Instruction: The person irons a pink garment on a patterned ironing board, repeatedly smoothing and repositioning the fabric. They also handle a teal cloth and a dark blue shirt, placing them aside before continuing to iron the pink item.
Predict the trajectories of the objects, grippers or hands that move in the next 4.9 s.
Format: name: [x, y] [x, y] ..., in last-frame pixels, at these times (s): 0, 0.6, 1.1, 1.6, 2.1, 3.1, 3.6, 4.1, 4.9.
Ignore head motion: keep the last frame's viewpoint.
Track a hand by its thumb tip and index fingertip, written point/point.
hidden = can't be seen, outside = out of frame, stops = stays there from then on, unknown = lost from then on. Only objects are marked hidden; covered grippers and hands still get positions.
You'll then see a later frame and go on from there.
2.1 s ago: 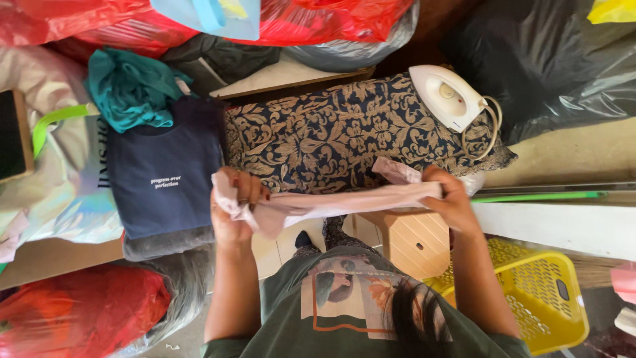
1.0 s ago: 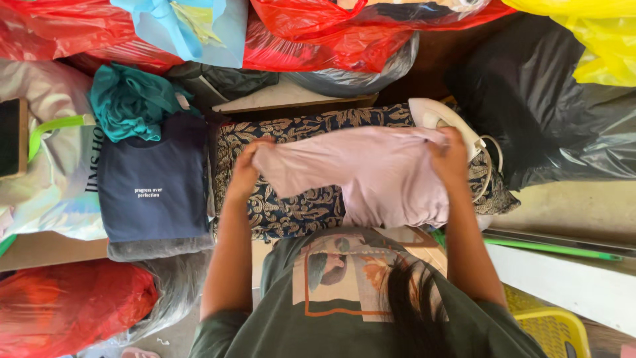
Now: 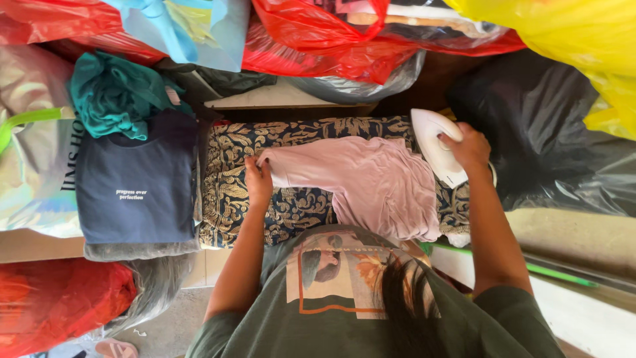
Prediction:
pink long-sleeved shirt: [366, 181] [343, 186] [342, 189] [340, 188] [349, 159] [339, 188] [335, 191] [334, 193] [295, 211]
white electric iron: [440, 146] [347, 164] [320, 166] [299, 163] [336, 176] [447, 153] [417, 148] [428, 157] [411, 159]
left hand: [265, 164]/[259, 161] [250, 173]/[244, 165] [257, 174]/[249, 162] [261, 174]/[242, 157] [263, 170]/[245, 152] [217, 174]/[214, 174] [239, 196]/[231, 190] [262, 198]/[252, 183] [346, 252]/[346, 235]
right hand: [437, 137]/[453, 127] [346, 165]/[350, 146] [323, 170]/[323, 150] [304, 168]/[302, 147] [339, 182]/[339, 164] [443, 151]/[458, 135] [413, 145]/[419, 129] [410, 167]/[414, 152] [366, 249]/[365, 238]

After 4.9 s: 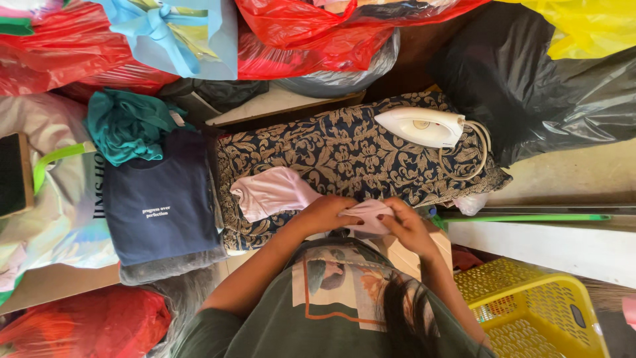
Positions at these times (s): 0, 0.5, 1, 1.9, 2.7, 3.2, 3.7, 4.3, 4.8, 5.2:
pink long-sleeved shirt: [303, 197] [297, 236] [309, 252] [314, 180] [310, 179] [304, 193] [297, 166] [305, 167] [317, 191] [318, 186]
left hand: [359, 226]/[356, 212] [292, 270]/[305, 258] [210, 318]/[225, 286] [254, 252]/[235, 233] [245, 226]/[249, 220] [160, 247]/[163, 238] [107, 173]/[117, 163] [164, 238]/[166, 226] [233, 272]/[234, 269] [245, 291]/[252, 284]
right hand: [379, 221]/[376, 211] [349, 267]/[344, 253] [422, 221]/[418, 214] [331, 239]/[328, 228] [308, 237]/[287, 245] [417, 211]/[392, 196] [474, 138]/[461, 120] [445, 200]/[437, 188] [432, 223]/[428, 216] [437, 221]/[432, 214]

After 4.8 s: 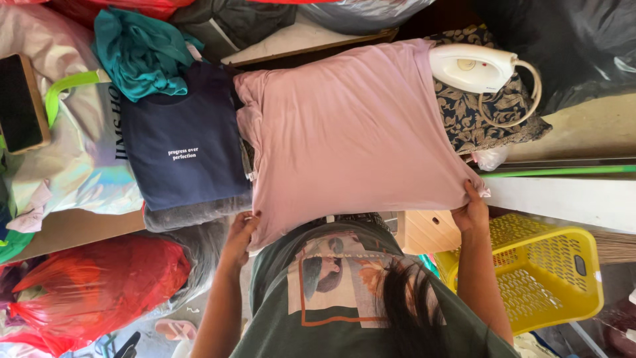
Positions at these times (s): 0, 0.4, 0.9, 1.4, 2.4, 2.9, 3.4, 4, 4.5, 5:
pink long-sleeved shirt: [348, 139] [349, 133] [346, 135] [336, 110] [326, 110] [338, 107] [346, 110] [339, 108] [327, 110] [331, 107]
white electric iron: [472, 68] [472, 68] [472, 68] [472, 68] [472, 68] [472, 68] [473, 59] [473, 44] stops
left hand: [257, 217]/[256, 214] [270, 236]/[275, 230] [239, 216]/[244, 200] [266, 172]/[257, 155] [294, 190]/[275, 170] [274, 184]/[272, 180] [293, 171]/[289, 164] [284, 184]/[272, 176] [287, 184]/[262, 177] [265, 140]/[257, 135]
right hand: [468, 182]/[462, 173] [473, 180]/[467, 172] [484, 170]/[477, 162] [445, 122]/[452, 115] [455, 130]/[467, 113] [435, 128]/[436, 111] [480, 59]/[484, 35] [431, 83]/[428, 67] [412, 70]/[414, 47] [409, 54]/[408, 31]

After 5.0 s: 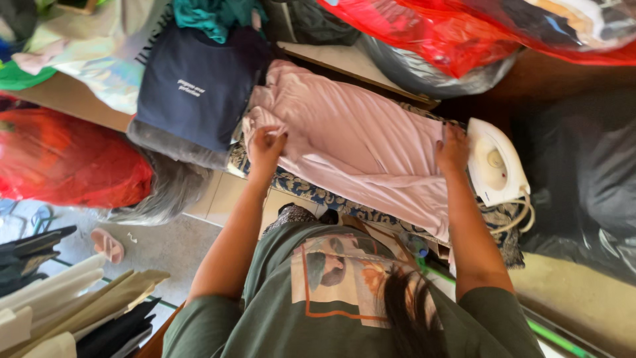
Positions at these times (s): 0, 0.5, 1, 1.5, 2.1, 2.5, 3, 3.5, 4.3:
pink long-sleeved shirt: [353, 144] [347, 144] [346, 145] [334, 147] [336, 156] [342, 153] [338, 146] [348, 152] [346, 155]
left hand: [282, 137]/[277, 130] [254, 152]/[238, 145] [236, 148]/[233, 147] [205, 151]/[204, 150] [190, 180]/[187, 182] [288, 189]/[283, 173] [305, 204]/[303, 184] [299, 209]/[296, 189] [308, 206]/[303, 183]
right hand: [439, 141]/[448, 122] [454, 129]/[456, 125] [422, 215]/[430, 206] [441, 223]/[435, 217] [438, 239]/[432, 236] [401, 200]/[400, 191] [368, 171]/[368, 167] [314, 162]/[317, 155] [311, 148]/[315, 131]

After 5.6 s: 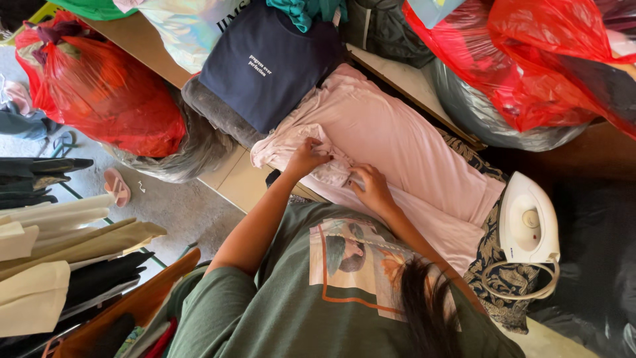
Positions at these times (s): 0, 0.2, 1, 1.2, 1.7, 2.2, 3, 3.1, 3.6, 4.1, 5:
pink long-sleeved shirt: [388, 164] [388, 163] [391, 165] [391, 163] [392, 157] [392, 158] [390, 166] [391, 166] [392, 166] [389, 137] [389, 137]
left hand: [328, 157]/[318, 143] [321, 150]/[315, 140] [317, 169]/[316, 160] [333, 174]/[334, 160] [318, 154]/[328, 144] [305, 131]/[313, 128] [302, 133]/[306, 131] [297, 141]/[303, 138] [321, 155]/[323, 138] [328, 175]/[319, 151] [263, 233]/[257, 202]
right hand: [352, 184]/[350, 169] [351, 187]/[349, 170] [331, 201]/[333, 170] [339, 186]/[341, 166] [345, 187]/[343, 176] [370, 183]/[366, 178] [395, 173]/[389, 167] [397, 185]/[386, 183] [375, 193]/[375, 177] [370, 193]/[375, 170] [338, 205]/[346, 190]

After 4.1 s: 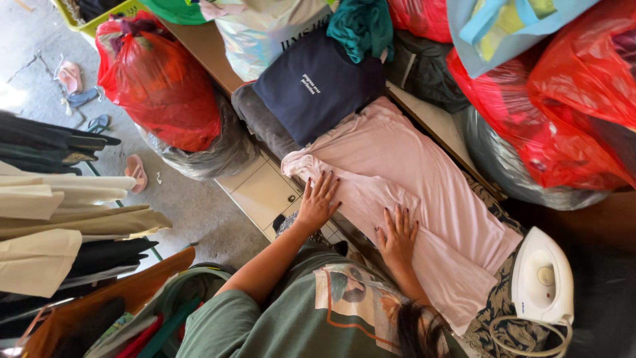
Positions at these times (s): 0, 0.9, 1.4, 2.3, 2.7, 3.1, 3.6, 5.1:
left hand: [341, 204]/[338, 179] [267, 245]/[269, 214] [122, 186]/[96, 162] [98, 156]/[92, 135] [94, 157]/[88, 138] [98, 152]/[92, 133] [97, 155]/[96, 137] [28, 91]/[27, 79]
right hand: [379, 230]/[387, 209] [347, 234]/[358, 222] [97, 176]/[94, 154] [108, 157]/[103, 140] [93, 158]/[96, 142] [95, 167]/[96, 146] [90, 164]/[89, 148] [74, 123]/[79, 109]

